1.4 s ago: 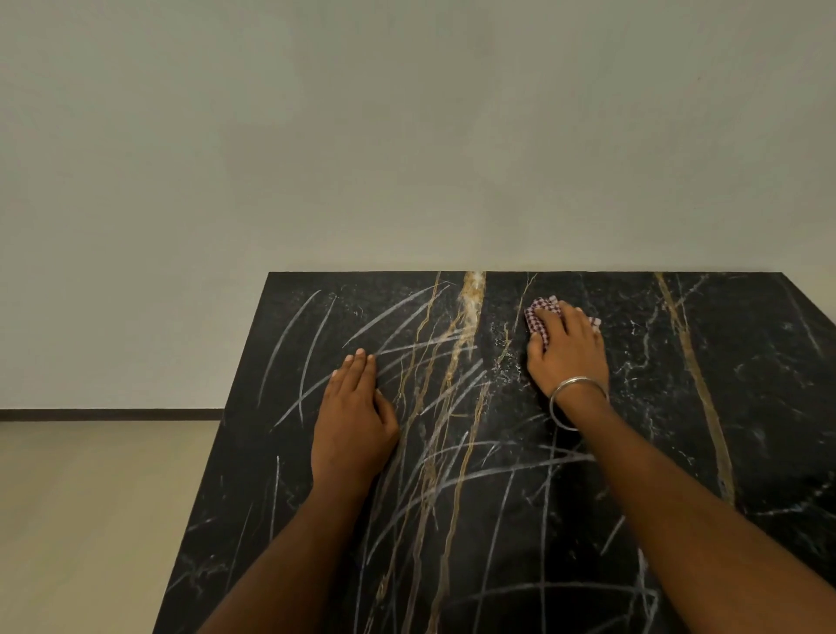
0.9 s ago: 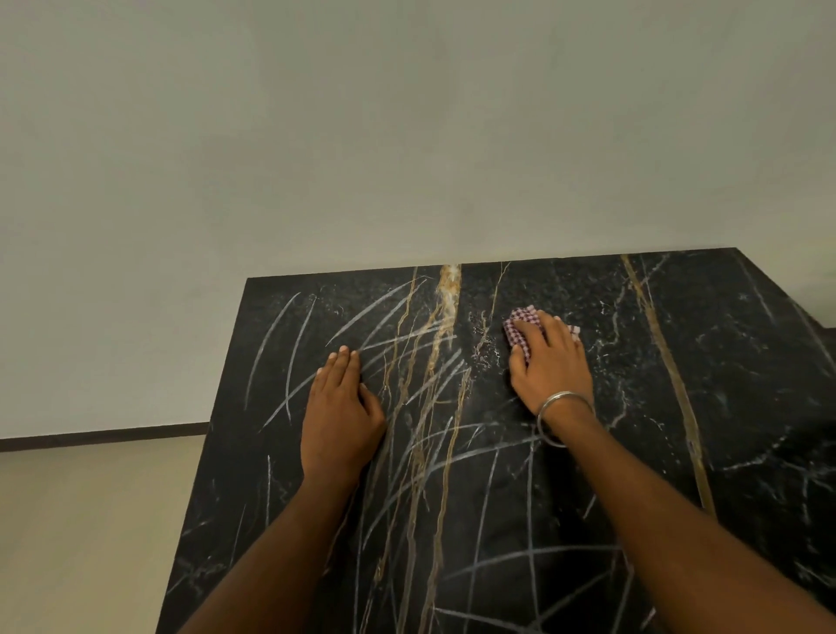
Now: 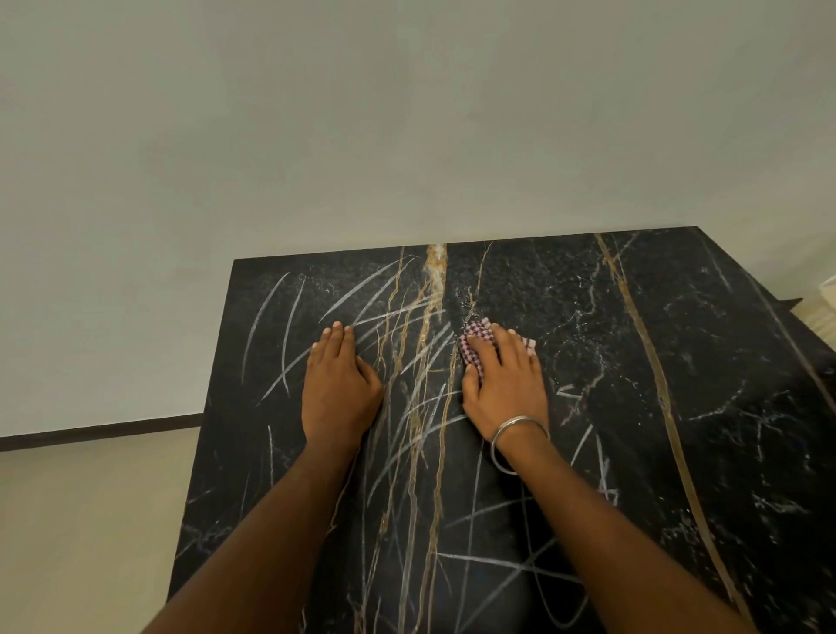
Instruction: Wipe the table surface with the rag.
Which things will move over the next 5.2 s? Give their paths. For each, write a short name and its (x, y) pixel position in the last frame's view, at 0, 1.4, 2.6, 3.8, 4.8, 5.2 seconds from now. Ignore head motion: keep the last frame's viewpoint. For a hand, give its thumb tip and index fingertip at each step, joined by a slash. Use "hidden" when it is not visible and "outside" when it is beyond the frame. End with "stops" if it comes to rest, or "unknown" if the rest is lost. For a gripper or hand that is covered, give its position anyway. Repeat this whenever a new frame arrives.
red and white checkered rag: (483, 340) (514, 381) (545, 415) (523, 469) (608, 515) (610, 541)
left hand: (360, 357)/(346, 324) (362, 365)/(349, 331) (372, 398)/(360, 360) (373, 400)/(359, 363) (371, 424)/(360, 386) (371, 451)/(363, 409)
right hand: (472, 370)/(473, 339) (511, 415)/(509, 379) (543, 452)/(544, 412) (512, 516)/(511, 464) (586, 564)/(584, 505) (601, 594)/(595, 532)

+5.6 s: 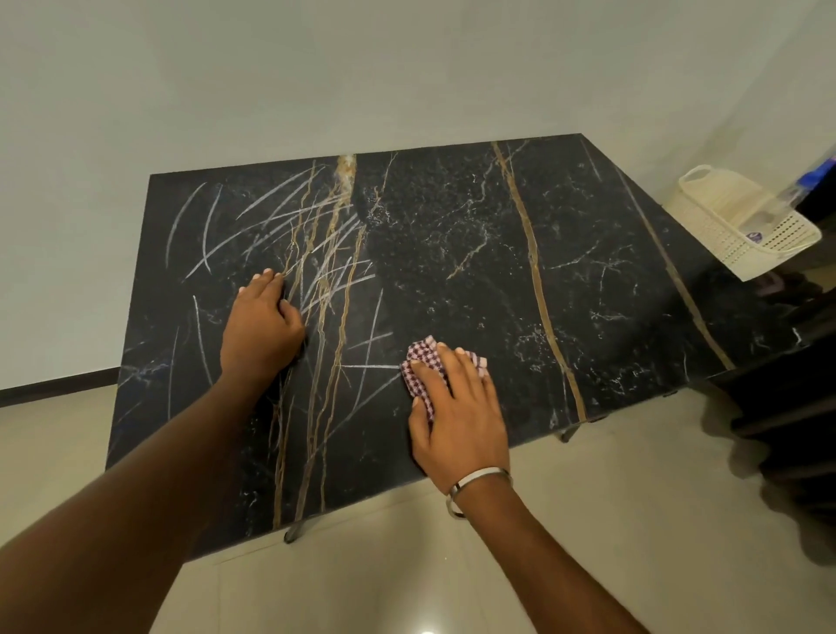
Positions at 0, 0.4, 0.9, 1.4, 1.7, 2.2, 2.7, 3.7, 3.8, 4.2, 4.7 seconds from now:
red and white checkered rag: (431, 362) (490, 355) (557, 358) (457, 383) (472, 380) (421, 389) (378, 393) (319, 355) (320, 352) (351, 327) (365, 304)
left hand: (285, 303)/(275, 273) (287, 302)/(277, 273) (288, 301)/(278, 271) (290, 301)/(278, 269) (289, 302)/(277, 269) (228, 298)/(219, 266) (214, 296)/(207, 265) stops
right hand: (422, 401)/(423, 363) (468, 391)/(472, 356) (545, 389)/(548, 357) (447, 422)/(450, 384) (452, 416)/(460, 379) (401, 427)/(413, 389) (358, 434)/(373, 394) (304, 390)/(314, 349) (308, 387)/(317, 347) (324, 357)/(338, 320) (348, 332)/(361, 299)

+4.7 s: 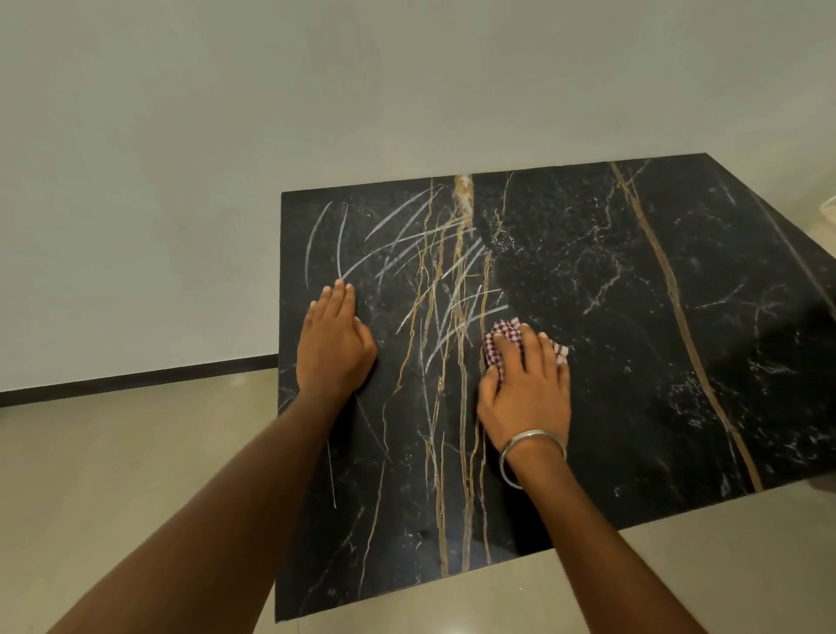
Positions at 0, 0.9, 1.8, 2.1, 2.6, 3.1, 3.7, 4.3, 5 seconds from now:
red and white checkered rag: (511, 341) (461, 316) (498, 278) (454, 274) (447, 259) (448, 242) (453, 232) (475, 218) (455, 209)
right hand: (494, 369)/(503, 334) (458, 341)/(461, 308) (481, 299)/(490, 272) (451, 296)/(454, 268) (435, 281)/(438, 255) (436, 263)/(441, 239) (440, 249)/(445, 226) (458, 236)/(464, 213) (443, 225)/(449, 201)

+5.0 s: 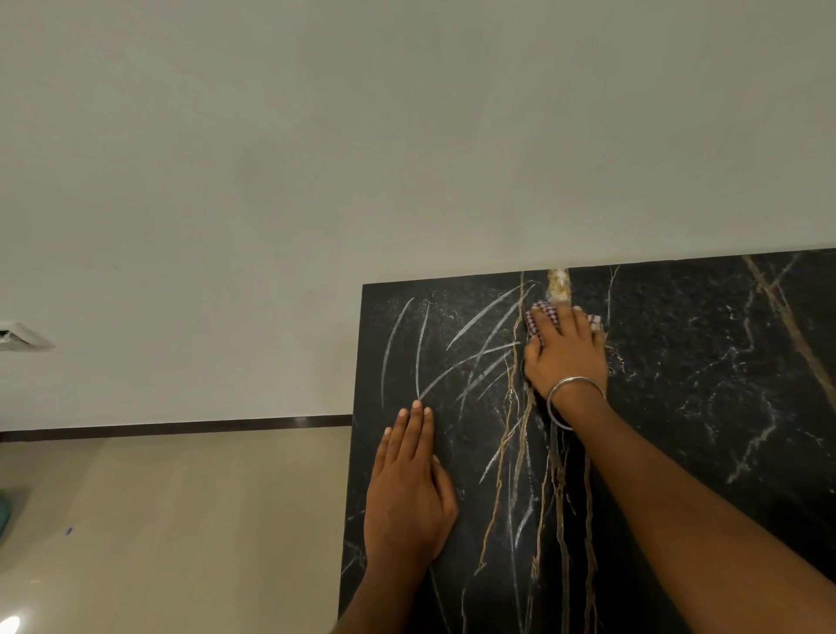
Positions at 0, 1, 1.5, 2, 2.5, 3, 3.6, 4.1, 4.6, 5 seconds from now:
red and white checkered rag: (551, 319) (567, 295) (547, 292) (527, 281) (475, 286) (474, 293) (473, 313) (486, 325) (503, 345) (521, 363)
left hand: (440, 457)/(426, 403) (441, 431)/(431, 382) (412, 358)/(408, 324) (412, 357)/(408, 323) (413, 357)/(407, 322) (415, 356)/(407, 320) (412, 355)/(403, 319) (413, 357)/(406, 321) (409, 359)/(406, 327) (409, 377)/(405, 343)
right hand: (536, 337)/(543, 306) (554, 314)/(562, 287) (536, 308)/(541, 281) (518, 297)/(522, 271) (465, 304)/(469, 277) (461, 312)/(468, 283) (460, 334)/(467, 301) (467, 348)/(476, 315) (486, 366)/(495, 332) (508, 387)/(515, 350)

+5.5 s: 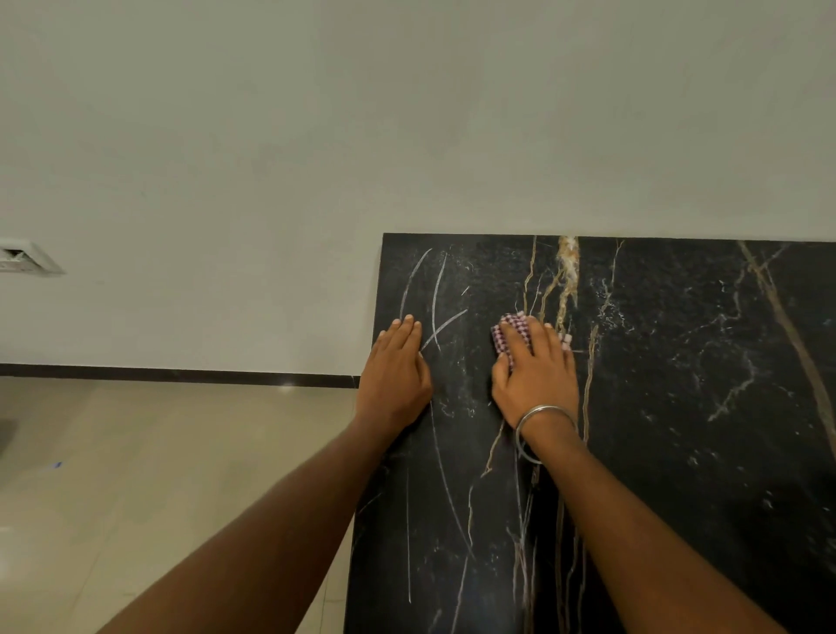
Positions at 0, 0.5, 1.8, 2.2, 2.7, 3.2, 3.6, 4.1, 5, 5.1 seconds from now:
red and white checkered rag: (519, 333) (504, 367) (531, 443) (488, 482) (484, 519) (521, 546) (513, 552) (449, 532) (438, 460) (467, 442)
left hand: (420, 354)/(415, 321) (420, 384)/(414, 345) (414, 439)/(410, 395) (413, 452)/(408, 407) (410, 469)/(406, 421) (404, 494)/(402, 442) (399, 500)/(397, 447) (394, 468)/(396, 420) (402, 393)/(398, 356) (402, 388)/(398, 351)
right hand: (505, 359)/(512, 324) (495, 394)/(498, 354) (515, 475)/(523, 424) (471, 524)/(479, 464) (461, 563)/(473, 498) (481, 588)/(498, 521) (486, 597)/(503, 530) (423, 583)/(440, 514) (422, 494)/(432, 438) (449, 476)/(460, 423)

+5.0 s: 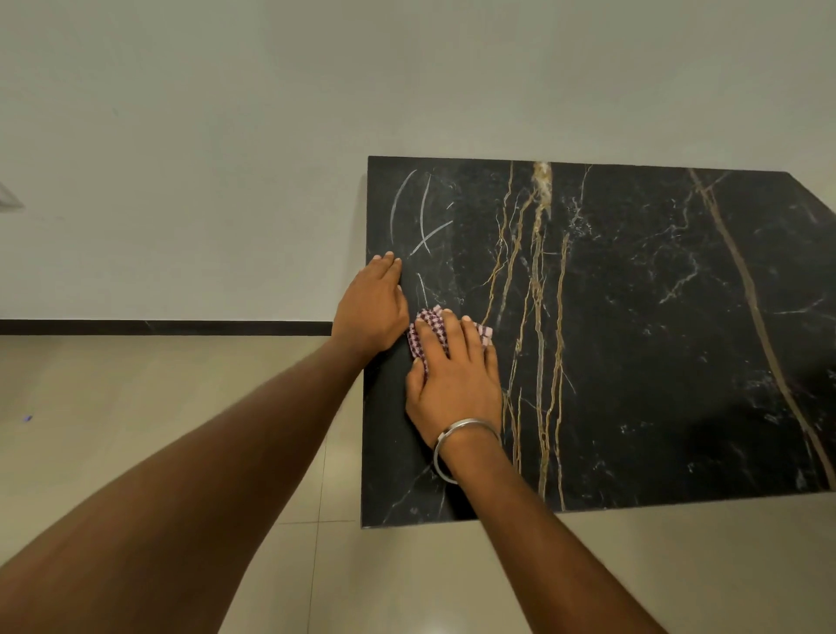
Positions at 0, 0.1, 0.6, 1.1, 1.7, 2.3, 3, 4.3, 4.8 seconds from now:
red and white checkered rag: (438, 331) (462, 317) (448, 294) (440, 275) (448, 256) (448, 225) (460, 202) (410, 158) (398, 152)
left hand: (400, 284)/(394, 255) (400, 280)/(394, 251) (399, 264)/(395, 236) (399, 264)/(396, 236) (400, 265)/(399, 230) (394, 217)/(392, 191) (396, 196)/(395, 170) (397, 182)/(385, 164) (396, 184)/(371, 165)
right hand: (424, 358)/(431, 314) (446, 345)/(455, 303) (440, 316)/(446, 278) (424, 299)/(429, 264) (435, 278)/(441, 246) (434, 247)/(441, 218) (444, 220)/(453, 195) (399, 173)/(401, 154) (388, 166)/(391, 145)

